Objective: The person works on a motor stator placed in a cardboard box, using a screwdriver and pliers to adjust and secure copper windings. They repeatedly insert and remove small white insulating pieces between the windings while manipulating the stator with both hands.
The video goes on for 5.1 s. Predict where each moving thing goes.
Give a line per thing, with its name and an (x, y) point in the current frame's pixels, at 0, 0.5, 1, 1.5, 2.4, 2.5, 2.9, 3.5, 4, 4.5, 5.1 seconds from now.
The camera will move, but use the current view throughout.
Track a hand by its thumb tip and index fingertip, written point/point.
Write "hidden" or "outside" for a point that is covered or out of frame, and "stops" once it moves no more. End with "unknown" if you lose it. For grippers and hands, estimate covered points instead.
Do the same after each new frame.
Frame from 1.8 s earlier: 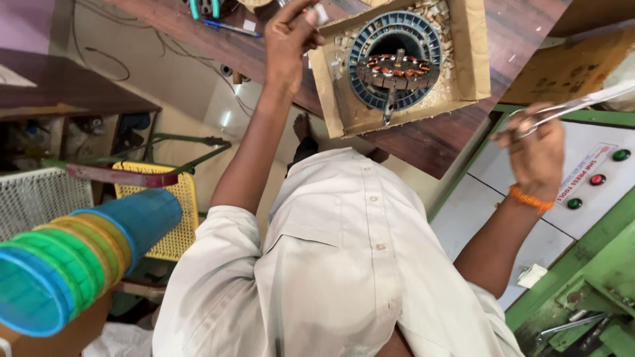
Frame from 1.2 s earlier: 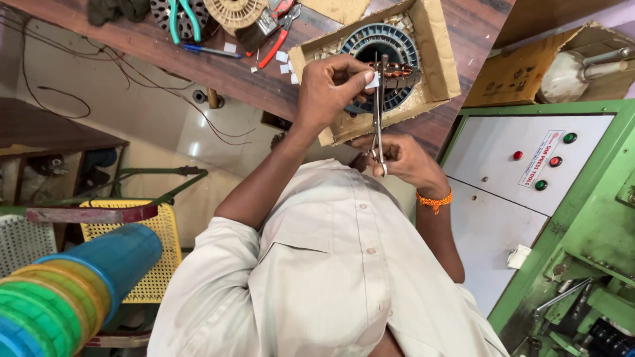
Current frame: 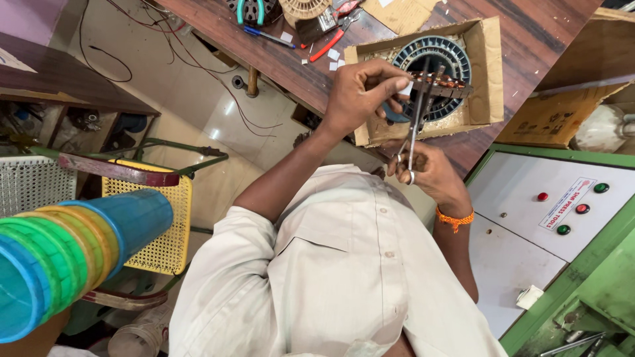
steel scissors: (417, 121) (404, 117) (476, 133) (505, 84) (512, 79) stops
small white insulating piece: (406, 87) (406, 81) (398, 62) (370, 89) (399, 109) (399, 111) (409, 104) (413, 93) (427, 102) (414, 99) (414, 108)
left hand: (399, 81)/(405, 79) (402, 75)/(405, 76) (391, 56)/(394, 54) (365, 90)/(361, 85) (393, 110)/(391, 106) (396, 109)/(394, 104) (402, 101)/(405, 100) (407, 95)/(406, 89) (425, 105)/(425, 94) (405, 104)/(410, 93) (405, 107)/(404, 104)
right hand: (394, 177)/(390, 153) (381, 177)/(377, 149) (465, 140)/(458, 125) (512, 94)/(508, 91) (403, 117)/(405, 106) (405, 115)/(407, 108) (415, 112)/(422, 105) (415, 95)/(415, 87) (432, 101)/(439, 93) (418, 104)/(422, 93) (406, 121)/(423, 110)

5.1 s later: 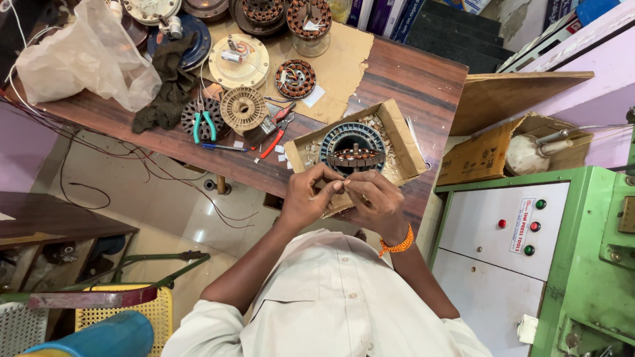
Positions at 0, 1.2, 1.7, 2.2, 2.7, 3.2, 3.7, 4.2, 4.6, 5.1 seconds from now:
small white insulating piece: (344, 182) (355, 188) (356, 194) (353, 183) (350, 187) (351, 187) (349, 197) (414, 196) (377, 151) (372, 154)
left hand: (339, 183)/(339, 181) (349, 190)/(347, 186) (352, 196)/(348, 194) (350, 188)/(344, 182) (345, 188)/(342, 179) (344, 198)/(347, 180) (348, 199)/(342, 192) (356, 179)/(368, 153) (362, 159)/(370, 134) (361, 158)/(367, 139)
right hand: (340, 194)/(348, 184) (357, 189)/(360, 185) (361, 193)/(362, 189) (358, 180)/(358, 177) (352, 185)/(356, 178) (355, 183)/(355, 182) (356, 195)/(355, 196) (414, 195)/(418, 192) (383, 152)/(385, 149) (378, 153)/(377, 150)

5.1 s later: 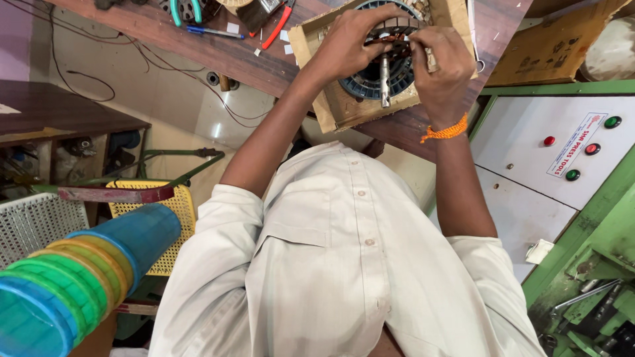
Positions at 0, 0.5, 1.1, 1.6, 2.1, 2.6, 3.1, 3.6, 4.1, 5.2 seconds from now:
copper-wound stator with shaft: (391, 35) (389, 40) (392, 44) (396, 42) (398, 42) (397, 59) (394, 66) (396, 68) (388, 68) (387, 58)
small white insulating piece: (408, 40) (407, 45) (398, 50) (407, 48) (410, 39) (403, 64) hidden hidden hidden hidden
left hand: (392, 45)/(405, 15) (392, 50)/(400, 30) (390, 58)/(394, 35) (402, 56)/(402, 33) (408, 51)/(407, 31) (399, 71)/(412, 46) (405, 82)/(399, 43) (403, 78)/(392, 54) (393, 83)/(386, 60) (383, 74)/(389, 53)
right hand: (416, 39)/(416, 34) (411, 46)/(416, 41) (410, 54)/(410, 53) (417, 55)/(410, 49) (415, 45)/(410, 39) (404, 63)/(414, 63) (413, 76)/(416, 48) (410, 74)/(421, 51) (400, 75)/(411, 58) (440, 68)/(455, 42)

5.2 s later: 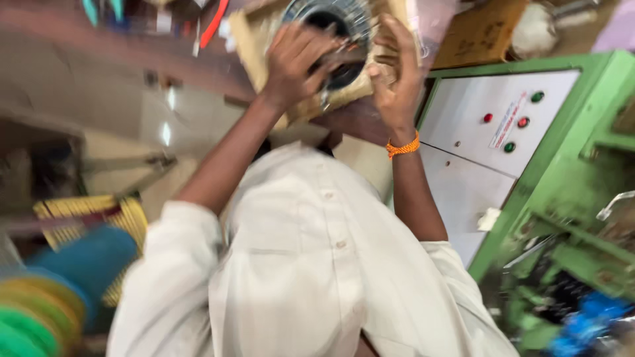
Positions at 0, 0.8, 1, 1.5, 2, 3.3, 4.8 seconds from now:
green-handled screwdriver: hidden (376, 7) (383, 7) (401, 7) (487, 72) (383, 97) (392, 69)
left hand: (331, 66)/(333, 44) (204, 116)/(201, 107) (226, 154)/(220, 140) (291, 116)/(288, 91) (335, 54)/(349, 34) (348, 61)/(344, 38) (342, 72)/(356, 49)
right hand: (385, 58)/(397, 31) outside outside outside (490, 74)/(519, 59) (369, 86)/(377, 77) (375, 67)/(387, 58)

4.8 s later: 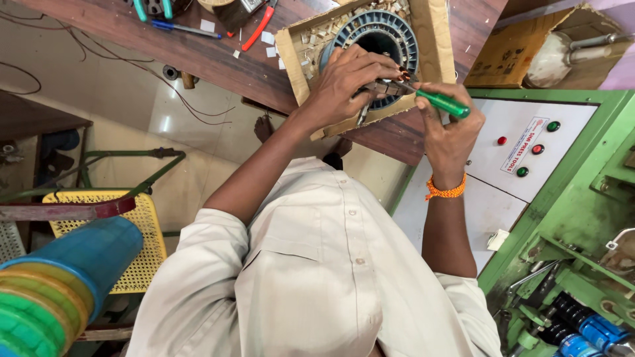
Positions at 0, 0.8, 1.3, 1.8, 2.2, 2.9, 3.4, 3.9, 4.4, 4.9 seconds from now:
copper-wound stator with shaft: (382, 84) (384, 77) (384, 60) (386, 59) (387, 55) (387, 60) (386, 69) stops
green-handled screwdriver: (432, 98) (497, 104) (440, 61) (439, 65) (464, 56) (426, 88) (481, 64) hidden hidden hidden
left hand: (378, 93)/(396, 74) (387, 81)/(398, 59) (381, 66)/(388, 38) (389, 62)/(397, 37) (388, 50)/(388, 25) (383, 57)/(385, 33) (374, 74)/(384, 55) (365, 82)/(381, 56) (369, 75)/(378, 53) (372, 68)/(379, 53)
right hand: (415, 94)/(426, 87) (497, 101)/(493, 89) (428, 58)/(435, 50) (427, 59)/(431, 54) (464, 53)/(460, 46) (416, 78)/(423, 68) (468, 57)/(475, 56) (461, 50)/(460, 37) (389, 81)/(389, 56) (385, 78)/(389, 56)

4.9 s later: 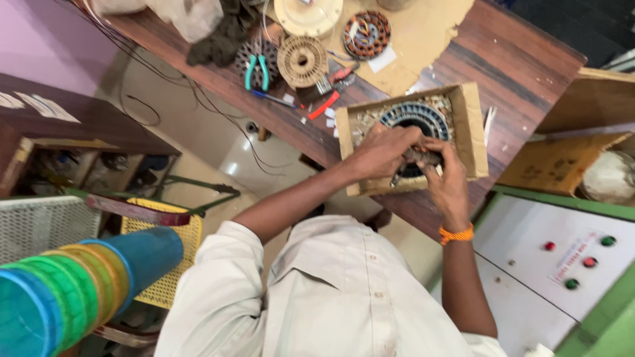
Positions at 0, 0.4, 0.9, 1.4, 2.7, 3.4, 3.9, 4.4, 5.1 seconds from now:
steel scissors: (487, 131) hidden hidden hidden (471, 247) (406, 191) (400, 186) (418, 182) (398, 189)
small white insulating piece: hidden hidden hidden hidden (320, 123) (409, 160) (402, 155) (396, 135) (401, 153)
left hand: (411, 152)/(419, 141) (336, 137)/(332, 118) (340, 129)/(332, 111) (327, 146)/(320, 119) (319, 125)/(319, 117) (407, 154)/(411, 152) (401, 149)/(403, 150) (391, 139)/(393, 131) (397, 150)/(400, 149)
right hand: (422, 162)/(427, 145) (505, 163)/(510, 158) (485, 165)/(511, 155) (496, 162)/(504, 151) (469, 248)/(473, 231) (385, 238)/(383, 207) (383, 231)/(382, 206) (393, 222)/(394, 203) (384, 234)/(391, 223)

